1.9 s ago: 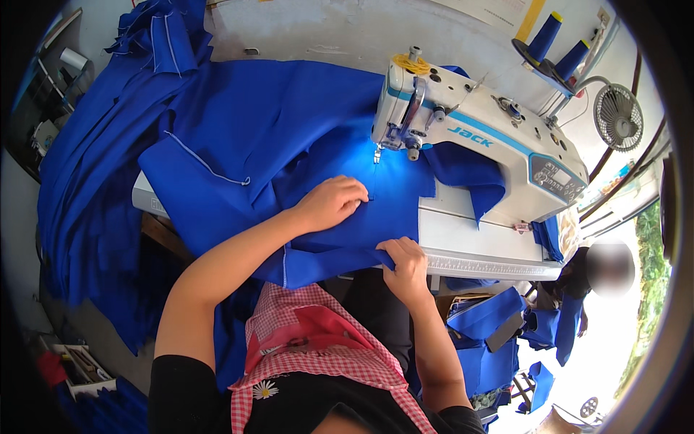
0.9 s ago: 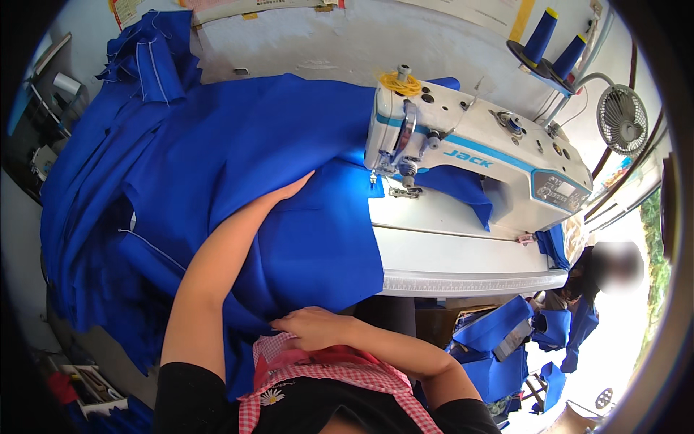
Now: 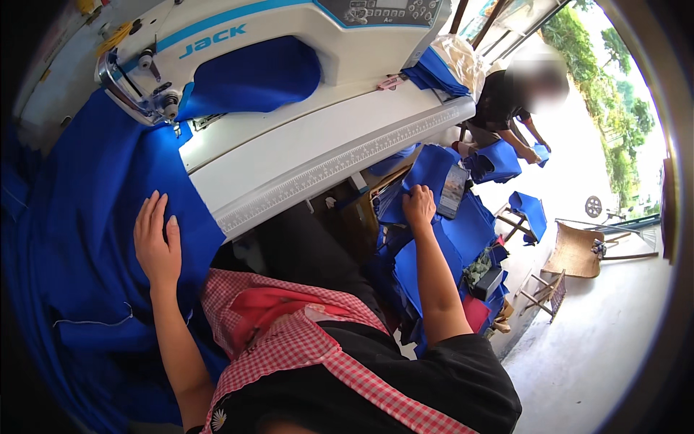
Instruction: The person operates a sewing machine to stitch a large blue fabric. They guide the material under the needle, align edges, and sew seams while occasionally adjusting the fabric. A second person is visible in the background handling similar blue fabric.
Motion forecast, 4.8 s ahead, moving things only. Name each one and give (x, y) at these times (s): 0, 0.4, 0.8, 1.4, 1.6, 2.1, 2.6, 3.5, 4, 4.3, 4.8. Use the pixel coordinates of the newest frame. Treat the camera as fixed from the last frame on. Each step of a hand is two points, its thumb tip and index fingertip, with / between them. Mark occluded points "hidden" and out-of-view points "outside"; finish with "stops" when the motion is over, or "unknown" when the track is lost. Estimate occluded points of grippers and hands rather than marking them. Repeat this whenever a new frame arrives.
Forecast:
large blue fabric panel: (119, 233) (116, 240) (116, 240) (116, 240) (116, 240) (116, 240) (116, 240) (73, 247) (64, 221) (65, 218) (66, 209)
blue pocket piece with white-stitched edge: (412, 190) (389, 199) (246, 286) (169, 204) (175, 210) (183, 212) (184, 212) (192, 226) (187, 215) (173, 182) (166, 164)
left hand: (169, 217)/(163, 195) (221, 248)/(226, 238) (221, 270)/(220, 257) (155, 196)/(141, 182) (157, 200)/(139, 181) (179, 198)/(152, 178) (182, 205)/(154, 184) (189, 158)/(185, 148) (194, 155)/(186, 138) (210, 203)/(208, 185) (198, 203)/(205, 186)
right hand: (408, 192)/(412, 187) (407, 186)/(406, 185) (268, 280)/(264, 278) (223, 254)/(208, 244) (225, 289)/(221, 282) (247, 230)/(229, 215) (235, 233)/(219, 221) (241, 237)/(232, 237) (233, 228)/(224, 226) (232, 223)/(222, 221) (224, 186)/(209, 182)

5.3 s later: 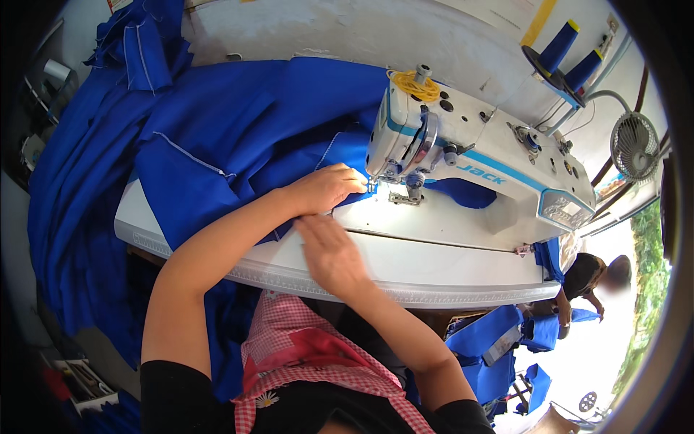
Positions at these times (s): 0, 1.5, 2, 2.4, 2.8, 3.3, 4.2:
large blue fabric panel: (255, 141) (256, 187) (256, 182) (256, 183) (243, 204) (259, 190) (241, 239)
blue pocket piece with white-stitched edge: (344, 155) (350, 203) (350, 201) (354, 202) (355, 214) (355, 214) (371, 225)
curved blue fabric strip: hidden hidden (541, 242) (547, 243) (413, 293) (362, 340) hidden
left hand: (350, 193)/(365, 190) (352, 221)/(356, 201) (349, 220)/(352, 201) (358, 220)/(362, 207) (407, 311)/(413, 292) (302, 153)/(305, 131) (363, 215)/(364, 192)
right hand: (309, 244)/(303, 223) (521, 248)/(524, 246) (547, 240)/(544, 241) (561, 240)/(560, 241) (359, 374)/(360, 363) (367, 352)/(352, 335) (294, 383)/(288, 379)

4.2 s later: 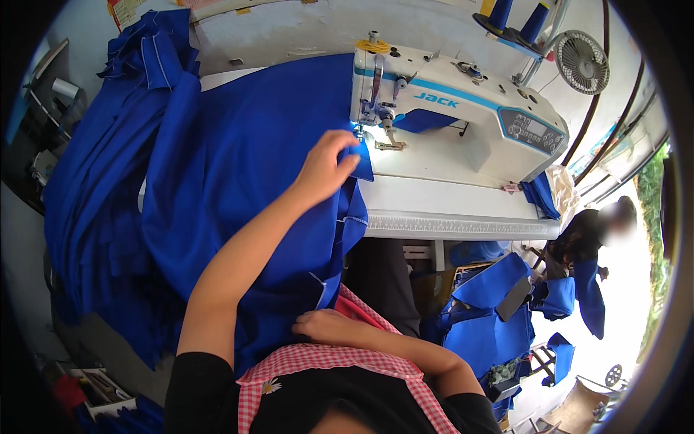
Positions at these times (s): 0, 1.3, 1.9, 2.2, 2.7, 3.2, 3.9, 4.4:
blue pocket piece with white-stitched edge: (361, 163) (337, 158) (332, 144) (332, 144) (324, 128) stops
curved blue fabric strip: hidden (389, 259) (398, 258) (345, 274) (330, 221) (331, 219) (332, 238) (335, 227)
left hand: (354, 158)/(353, 142) (293, 161)/(282, 139) (337, 178)/(354, 165) (339, 182)/(345, 175) (324, 148)/(319, 160) (333, 144)/(327, 144) (350, 178)/(357, 167) (337, 165)/(336, 162)
right hand: (306, 338)/(300, 333) (400, 248)/(402, 239) (350, 242)/(352, 237) (370, 281)/(375, 280) (343, 196)/(348, 166) (348, 191)/(358, 170) (361, 259)/(357, 240) (364, 224)/(349, 204)

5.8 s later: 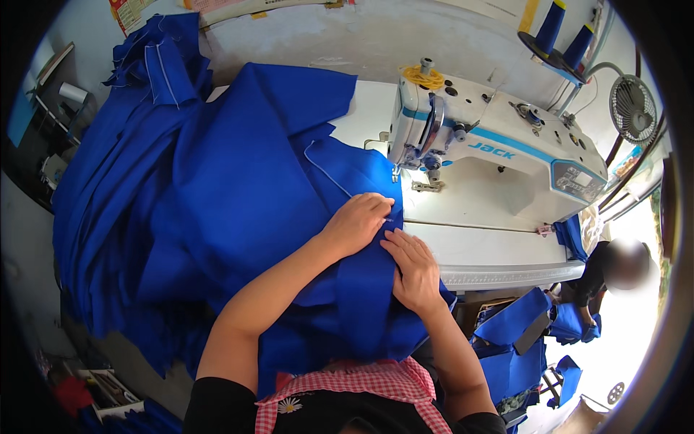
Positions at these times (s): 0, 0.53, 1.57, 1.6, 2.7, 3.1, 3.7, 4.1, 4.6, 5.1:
large blue fabric panel: (266, 217) (278, 215) (281, 217) (283, 215) (283, 216) (280, 219) (276, 219) (280, 218) (291, 217) (293, 218)
blue pocket piece with white-stitched edge: (358, 171) (363, 163) (373, 168) (374, 168) (366, 136) (362, 134) (356, 132) (352, 128) (359, 129) (359, 129)
curved blue fabric strip: (363, 280) (369, 274) (366, 283) (365, 283) (370, 256) (368, 251) (373, 248) (370, 245) (346, 237) (307, 218)
left hand: (382, 220)/(391, 207) (382, 206)/(387, 201) (376, 227)/(393, 221) (376, 227)/(394, 221) (381, 193)/(382, 189) (386, 185)/(380, 179) (380, 169)/(372, 168) (378, 168)/(373, 166) (358, 223)/(345, 204) (347, 200)/(347, 194)
right hand: (397, 264)/(386, 243) (399, 247)/(394, 239) (397, 247)/(394, 241) (396, 247)/(393, 241) (395, 215)/(397, 196) (391, 211)/(392, 196) (392, 210)/(388, 196) (386, 221)/(388, 195) (382, 249)/(385, 205) (375, 254)/(381, 204)

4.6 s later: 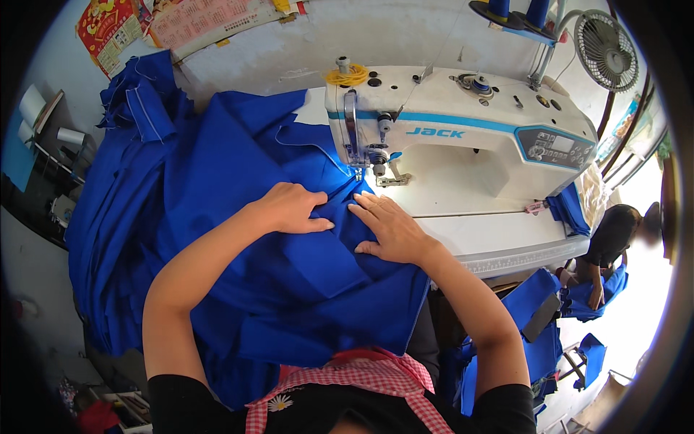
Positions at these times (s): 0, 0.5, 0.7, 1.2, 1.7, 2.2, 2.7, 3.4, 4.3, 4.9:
large blue fabric panel: (266, 228) (267, 229) (265, 230) (252, 229) (254, 245) (258, 238) (257, 229) (256, 220) (267, 209) (271, 213)
curved blue fabric strip: (320, 241) (281, 227) (297, 239) (321, 251) (344, 250) (350, 228) (352, 231) (349, 216) (357, 229) (339, 213)
left hand: (329, 226)/(317, 209) (316, 205)/(317, 200) (340, 215)/(342, 208) (341, 235)/(340, 229) (351, 266)/(351, 261) (333, 255)/(339, 243) (346, 263)/(342, 259) (353, 232)/(350, 230) (230, 250)/(216, 227) (240, 164)/(241, 153)
right hand: (358, 248)/(353, 205) (351, 254)/(350, 204) (338, 251)/(345, 208) (316, 233)/(321, 209) (365, 306)/(357, 292) (387, 272)/(370, 259) (380, 267)/(371, 263) (370, 255)/(355, 237) (358, 257)/(355, 238) (332, 332)/(321, 331)

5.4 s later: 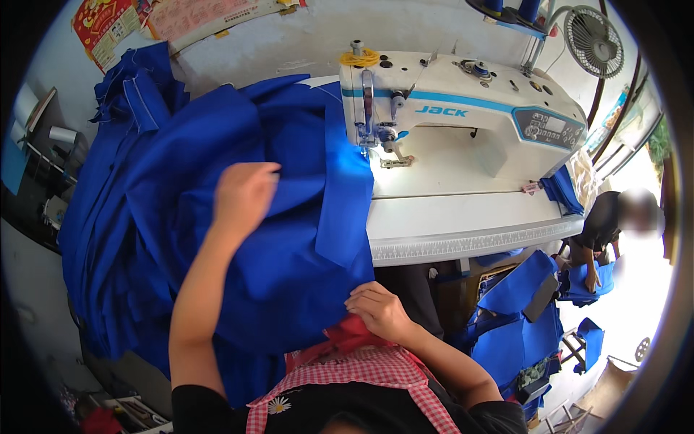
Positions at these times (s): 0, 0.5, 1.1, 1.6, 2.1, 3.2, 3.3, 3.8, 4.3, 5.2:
large blue fabric panel: (249, 217) (267, 220) (267, 218) (270, 229) (266, 219) (259, 207) (260, 205) (254, 205) (255, 200) (253, 190)
curved blue fabric strip: (346, 195) (350, 187) (344, 207) (361, 205) (349, 199) (344, 175) (342, 168) (349, 181) (351, 174) (347, 158)
left hand: (272, 178)/(274, 167) (324, 177)/(327, 166) (302, 235)/(281, 236) (384, 273)/(369, 252) (340, 256)/(330, 242) (350, 214)/(351, 205) (344, 213)/(343, 201) (359, 225)/(360, 220) (348, 201)/(351, 184) (357, 185)/(361, 183)
right hand: (355, 308)/(352, 307) (422, 277)/(422, 276) (374, 221)/(375, 208) (425, 263)/(438, 253) (432, 275)/(436, 260) (333, 222)/(340, 203) (334, 213)/(343, 193) (364, 267)/(360, 238) (336, 246)/(345, 212) (323, 216)/(324, 199)

